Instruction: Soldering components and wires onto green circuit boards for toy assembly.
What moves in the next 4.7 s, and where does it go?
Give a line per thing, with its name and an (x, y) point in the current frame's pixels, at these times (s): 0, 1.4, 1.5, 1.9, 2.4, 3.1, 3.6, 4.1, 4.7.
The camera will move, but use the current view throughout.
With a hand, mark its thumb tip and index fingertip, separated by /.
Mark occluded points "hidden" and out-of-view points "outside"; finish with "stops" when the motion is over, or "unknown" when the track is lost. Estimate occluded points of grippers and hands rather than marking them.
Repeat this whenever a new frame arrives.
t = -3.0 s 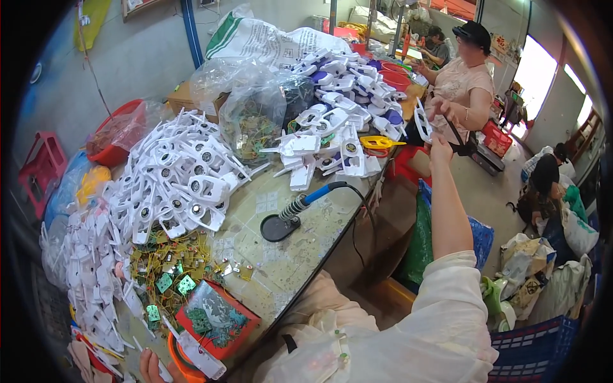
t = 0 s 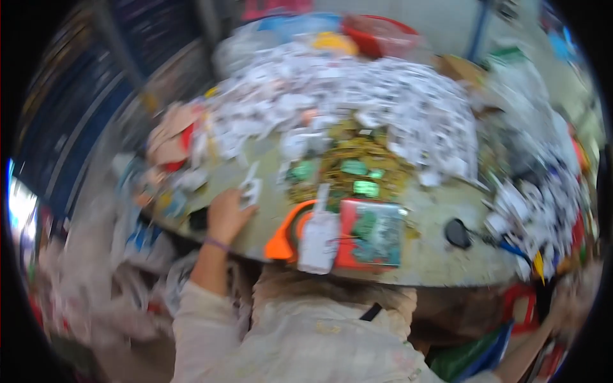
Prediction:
white toy casing: hidden (566, 279) (568, 295) hidden hidden hidden hidden hidden hidden
white front shell with speaker: (249, 191) (425, 211) (425, 211) (425, 211) (425, 211) (425, 211) (425, 211) (425, 211) (424, 199)
white back shell with antenna: (319, 239) (319, 239) (319, 239) (319, 240) (321, 242) (332, 198) stops
green circuit board with yellow wires: (364, 226) (364, 226) (364, 226) (364, 226) (366, 224) (360, 241) (367, 240) (341, 244) (343, 244)
left hand: (252, 208)/(240, 194) (304, 259)/(311, 241) (303, 254)/(312, 235) (310, 253)/(317, 241) (322, 229)/(327, 219) (356, 233)/(355, 229) (347, 261)/(358, 247) (359, 242)/(359, 238) (331, 223)/(332, 217)
right hand: (579, 287)/(584, 287) (566, 293)/(567, 278) (570, 310)/(573, 303) (524, 315)/(525, 302) (354, 228)/(367, 210) (350, 264)/(377, 236) (352, 263)/(384, 242) (340, 270)/(357, 256) (416, 227)/(425, 224)

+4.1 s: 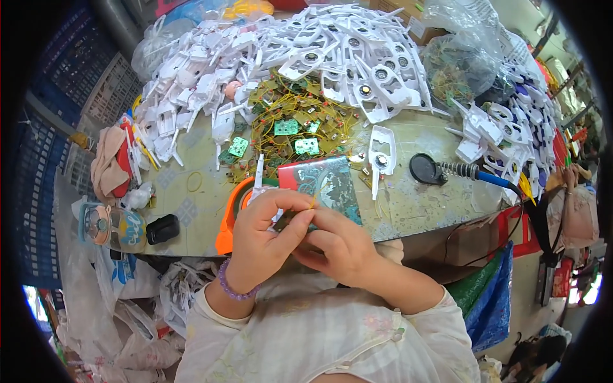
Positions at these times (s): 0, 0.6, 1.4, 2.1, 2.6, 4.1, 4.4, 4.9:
white front shell with speaker: (382, 154) (380, 142) (320, 200) (328, 202) stops
green circuit board with yellow wires: (287, 221) (286, 221) (275, 234) (254, 227) hidden hidden hidden hidden
blue and black soldering iron: (484, 176) (484, 176) (484, 176) (484, 176) (484, 176) (384, 235) (380, 238) (389, 229)
left hand: (305, 215)/(305, 209) (265, 202)/(265, 195) (276, 218)/(280, 209) (278, 218)/(278, 211) (302, 204)/(302, 197) (310, 203)/(307, 205) stops
right hand: (298, 248)/(307, 231) (379, 175)/(389, 168) (335, 148)/(339, 141) (298, 266)/(292, 247) (491, 190)/(501, 191) (409, 267)/(410, 254) (404, 271)/(406, 257) (414, 266)/(418, 248)

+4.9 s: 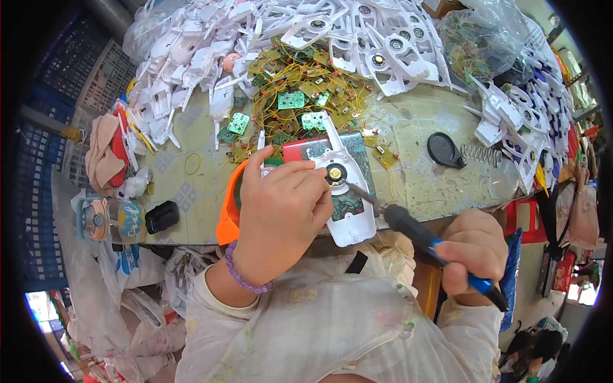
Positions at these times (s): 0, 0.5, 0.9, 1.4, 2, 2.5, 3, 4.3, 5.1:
blue and black soldering iron: (421, 237) (465, 222) (460, 226) (457, 229) (430, 239) (415, 238) (401, 234) (540, 212) (503, 164)
left hand: (321, 189)/(319, 190) (254, 192)/(254, 175) (276, 230)/(283, 221) (301, 212)/(304, 205) (315, 199)/(317, 197) (315, 198)/(318, 198) (317, 199)/(319, 199) (315, 197)/(314, 196) (239, 199)/(240, 192)
right hand: (437, 268)/(443, 247) (500, 266)/(492, 242) (491, 262)/(483, 245) (491, 261)/(481, 245) (464, 290)/(455, 260) (435, 285)/(435, 260) (418, 289)/(427, 263) (564, 227)/(552, 228) (459, 201)/(466, 200)

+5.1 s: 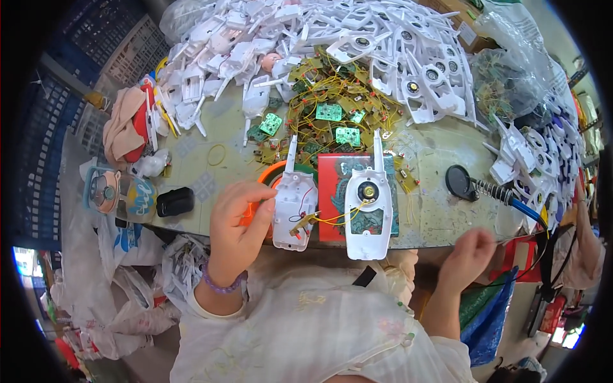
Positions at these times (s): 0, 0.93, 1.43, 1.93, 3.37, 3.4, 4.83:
white front shell with speaker: (368, 209) (368, 209) (362, 177) (364, 176) (328, 169) (328, 169) (324, 175)
green circuit board with yellow wires: (304, 224) (327, 223) (339, 217) (347, 218) (350, 210) stops
left hand: (265, 201)/(268, 194) (305, 230)/(315, 218) (327, 222)/(327, 199) (327, 212)/(328, 198) (318, 233)/(334, 224) stops
right hand: (468, 232)/(474, 231) (351, 251)/(354, 244) (349, 231)/(356, 213) (360, 225)/(364, 212) (354, 211)/(349, 201) (355, 211)/(350, 202) unknown

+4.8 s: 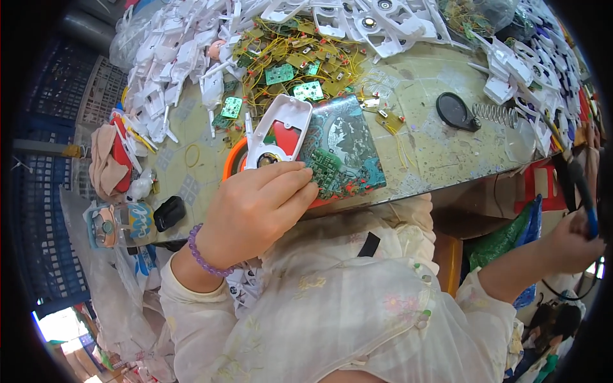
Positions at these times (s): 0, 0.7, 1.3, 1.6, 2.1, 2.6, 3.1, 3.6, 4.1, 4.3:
white front shell with speaker: (279, 137) (277, 134) (277, 135) (277, 135) (278, 136) (277, 135) (277, 134) (278, 136) (275, 134) (267, 147)
blue and black soldering iron: hidden (404, 247) (404, 251) (400, 250) (389, 259) (397, 255) (577, 174) (569, 157) (525, 122) (519, 122)

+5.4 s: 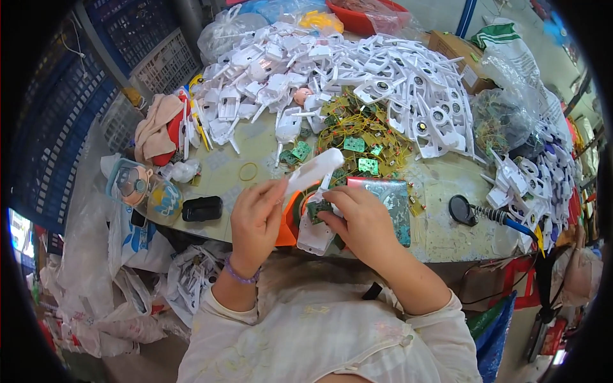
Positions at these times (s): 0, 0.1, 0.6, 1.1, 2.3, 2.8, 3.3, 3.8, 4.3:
white front shell with speaker: (310, 173) (316, 184) (323, 205) (322, 188) hidden hidden hidden hidden hidden
white back shell with antenna: (315, 228) (315, 228) (329, 234) (335, 191) hidden hidden hidden hidden hidden
white plastic bag of toy casings: (193, 280) (193, 280) (193, 280) (193, 280) (222, 286) (211, 295) (223, 287) (205, 294) (190, 287)
left hand: (278, 204)/(285, 179) (283, 215)/(296, 192) (338, 253)/(328, 210) (313, 206)/(305, 182) (184, 284)/(177, 286) (168, 319)/(166, 322) (169, 278)/(165, 284) (211, 277)/(207, 270) (243, 259)/(238, 256)
right hand: (326, 217)/(330, 202) (328, 215)/(334, 204) (363, 218)/(366, 208) (413, 215)/(410, 208) (455, 237)/(453, 229) (450, 225)/(447, 219) (447, 232)/(444, 225) (432, 226)/(429, 219) (444, 241)/(440, 233)

